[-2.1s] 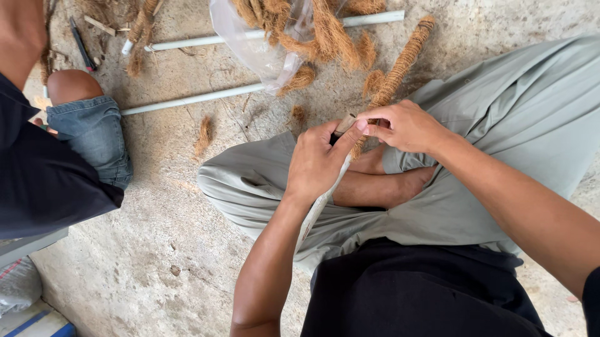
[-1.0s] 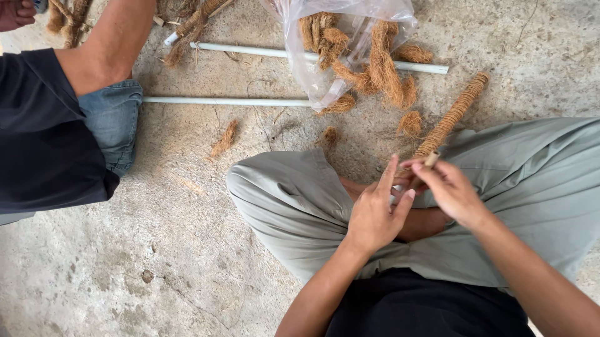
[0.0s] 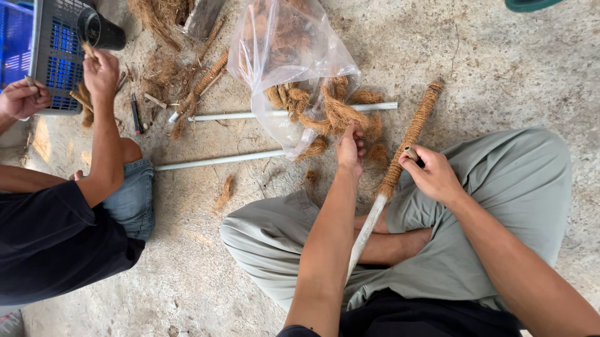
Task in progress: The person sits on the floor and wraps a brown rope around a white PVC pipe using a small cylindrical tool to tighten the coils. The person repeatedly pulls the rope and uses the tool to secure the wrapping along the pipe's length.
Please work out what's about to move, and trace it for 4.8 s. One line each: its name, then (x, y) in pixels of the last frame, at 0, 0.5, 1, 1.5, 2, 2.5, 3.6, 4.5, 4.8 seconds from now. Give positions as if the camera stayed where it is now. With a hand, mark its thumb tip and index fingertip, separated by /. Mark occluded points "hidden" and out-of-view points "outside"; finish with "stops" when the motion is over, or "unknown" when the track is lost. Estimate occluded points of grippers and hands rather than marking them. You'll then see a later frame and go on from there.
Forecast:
tuft of brown coir fiber: (349, 117) (388, 138) (385, 144) (384, 152) (383, 159) (387, 152) (394, 170) (391, 165) (351, 147)
left hand: (353, 124)/(358, 132) (382, 152)/(379, 152) (385, 155)/(380, 152) (382, 159)/(384, 158) (377, 150)/(383, 160) (387, 161)/(390, 163) (393, 149)/(395, 141) (378, 157)/(384, 163) (335, 152)/(341, 144)
right hand: (404, 160)/(405, 160) (397, 156)/(405, 148) (399, 161)/(400, 162) (396, 161)/(399, 160) (398, 159)/(398, 160) (394, 166)/(394, 162) (391, 168)/(399, 176) (391, 169)/(396, 177) (387, 173)/(383, 155)

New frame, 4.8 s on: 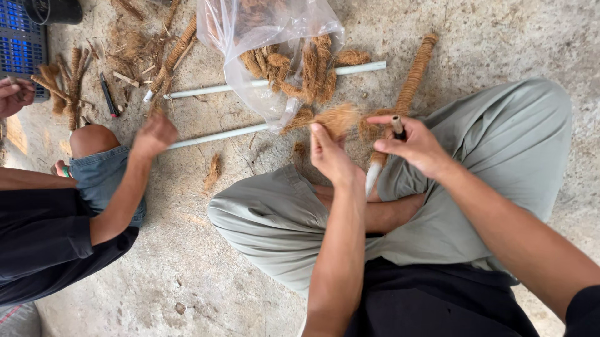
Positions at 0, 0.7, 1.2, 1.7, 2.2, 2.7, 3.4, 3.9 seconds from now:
white PVC pipe partly wrapped in brown coir: (376, 167) (376, 167) (376, 167) (376, 167) (376, 167) (376, 167) (368, 165) (363, 172)
small tube spool of black thread: (398, 128) (401, 130) (385, 143) (388, 136) (389, 144) (412, 120) (395, 114) (394, 120)
tuft of brown coir fiber: (336, 121) (380, 125) (368, 140) (376, 149) (374, 155) (341, 142) (351, 159) (354, 161)
left hand: (318, 128)/(325, 117) (365, 126)/(379, 125) (370, 138)/(376, 132) (358, 140)/(373, 124) (366, 143)/(375, 139) (332, 134)/(339, 130) (351, 153)/(356, 150) (355, 156)/(365, 155)
right hand: (377, 146)/(371, 125) (377, 136)/(373, 137) (368, 154)/(369, 158) (376, 147)/(377, 151) (374, 155)/(373, 159) (383, 126)/(395, 125) (372, 121)/(378, 123) (370, 127)/(375, 130)

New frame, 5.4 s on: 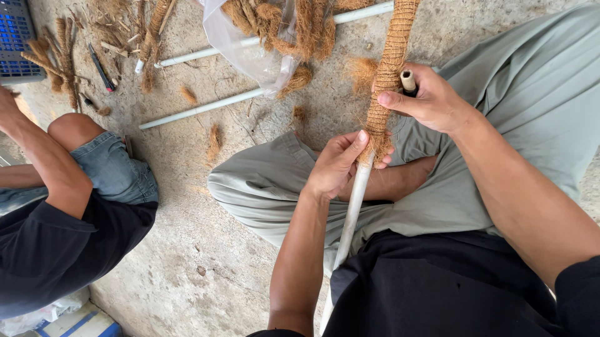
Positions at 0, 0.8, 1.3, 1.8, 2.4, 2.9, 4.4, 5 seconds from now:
white PVC pipe partly wrapped in brown coir: (368, 157) (347, 157) (290, 149) (258, 142) (281, 164) (288, 212) (231, 165) (208, 180)
small tube spool of black thread: (409, 82) (414, 83) (410, 79) (344, 180) (333, 164) (354, 66) (374, 129) (377, 125)
left hand: (362, 134)/(382, 141) (379, 139)/(363, 152) (326, 116)/(314, 134) (302, 109)/(290, 98) (329, 128)/(328, 128) (384, 199)/(355, 184) (289, 124)/(283, 114) (287, 111)/(281, 108)
right hand: (382, 100)/(382, 96) (386, 94)/(383, 95) (384, 78)/(396, 101) (340, 179)/(336, 177) (308, 150)/(347, 151) (342, 84)/(359, 69) (352, 121)/(364, 147) (355, 118)/(368, 145)

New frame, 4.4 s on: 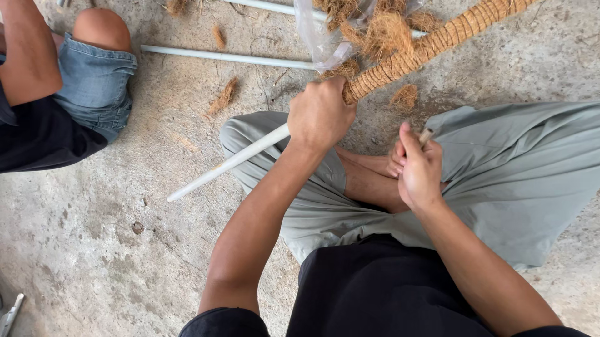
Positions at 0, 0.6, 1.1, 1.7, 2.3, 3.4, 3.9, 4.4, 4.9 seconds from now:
white PVC pipe partly wrapped in brown coir: (328, 106) (333, 97) (349, 122) (379, 189) (339, 144) (295, 120) (334, 128) (371, 182) (364, 180)
small tube spool of black thread: (424, 139) (429, 135) (381, 164) (440, 118) hidden (423, 114) (367, 207) (417, 109) (429, 125)
left hand: (347, 105)/(343, 94) (361, 89)/(352, 85) (371, 119)/(364, 124) (398, 205)/(395, 199) (386, 147)/(375, 123) (320, 109)/(314, 101) (352, 124)/(346, 125) (398, 193)/(381, 187) (396, 188)/(384, 178)
right hand: (406, 125)/(406, 152) (411, 123)/(411, 151) (367, 152)/(404, 169) (412, 127)/(455, 138) (391, 120)/(397, 138) (399, 107)/(404, 133) (350, 191)/(382, 196) (396, 120)/(415, 117) (402, 140)/(433, 150)

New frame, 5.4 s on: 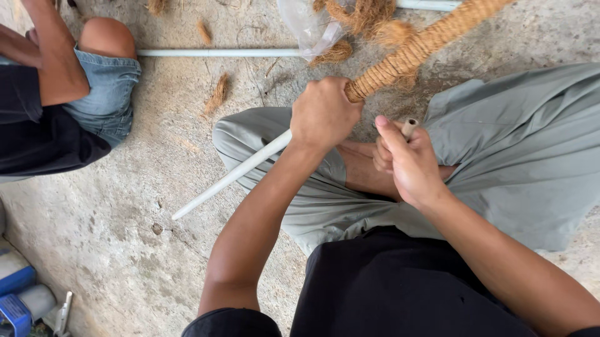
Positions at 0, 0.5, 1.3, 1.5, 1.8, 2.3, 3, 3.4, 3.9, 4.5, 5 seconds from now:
white PVC pipe partly wrapped in brown coir: (330, 107) (303, 107) (368, 177) (365, 198) (359, 193) (333, 107) (349, 116) (375, 165) (347, 192) (320, 131) (306, 123)
small tube spool of black thread: (409, 129) (390, 136) (390, 102) (406, 127) (417, 130) (408, 107) (382, 129) (411, 128) (408, 136) (379, 115) (397, 115)
left hand: (358, 97)/(352, 95) (327, 97)/(316, 96) (404, 185)/(379, 174) (392, 196)/(386, 200) (390, 196)/(383, 190) (364, 100)/(353, 99) (372, 108)/(366, 112) (417, 177)/(402, 164) (383, 197)/(375, 184) (351, 113)/(335, 116) (332, 109)/(320, 108)
right hand: (383, 122)/(397, 150) (366, 131)/(379, 161) (378, 114)/(411, 121) (393, 146)/(423, 149) (396, 148)/(393, 170) (384, 106)/(396, 132) (377, 125)/(385, 128) (415, 135)/(427, 129) (386, 157)/(417, 166) (359, 120)/(374, 139) (373, 118)/(386, 141)

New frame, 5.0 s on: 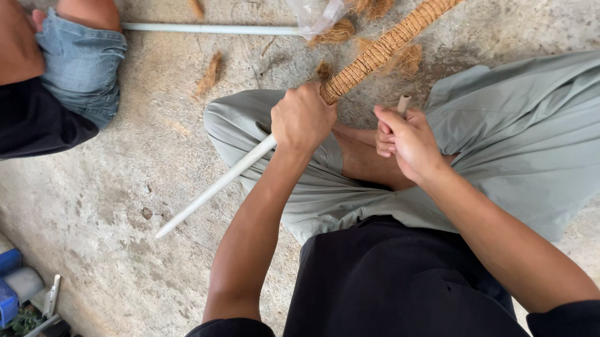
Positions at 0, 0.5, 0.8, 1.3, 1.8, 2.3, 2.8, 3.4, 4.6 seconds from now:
white PVC pipe partly wrapped in brown coir: (307, 112) (333, 114) (360, 151) (365, 189) (363, 200) (366, 203) (431, 94) (444, 31) (401, 20)
small tube spool of black thread: (403, 106) (348, 177) (399, 126) (372, 187) (397, 142) (422, 144) (494, 115) hidden (470, 238)
left hand: (335, 98)/(323, 96) (352, 107)/(345, 110) (392, 154)/(375, 155) (391, 191)/(380, 193) (391, 201)/(380, 199) (390, 200)/(379, 202) (522, 106)/(491, 72) unknown
right hand: (379, 109)/(391, 132) (358, 161)/(354, 155) (416, 115)/(407, 119) (394, 179)/(401, 181) (395, 159)/(421, 155) (398, 160)/(428, 163) (523, 96)/(506, 89) unknown

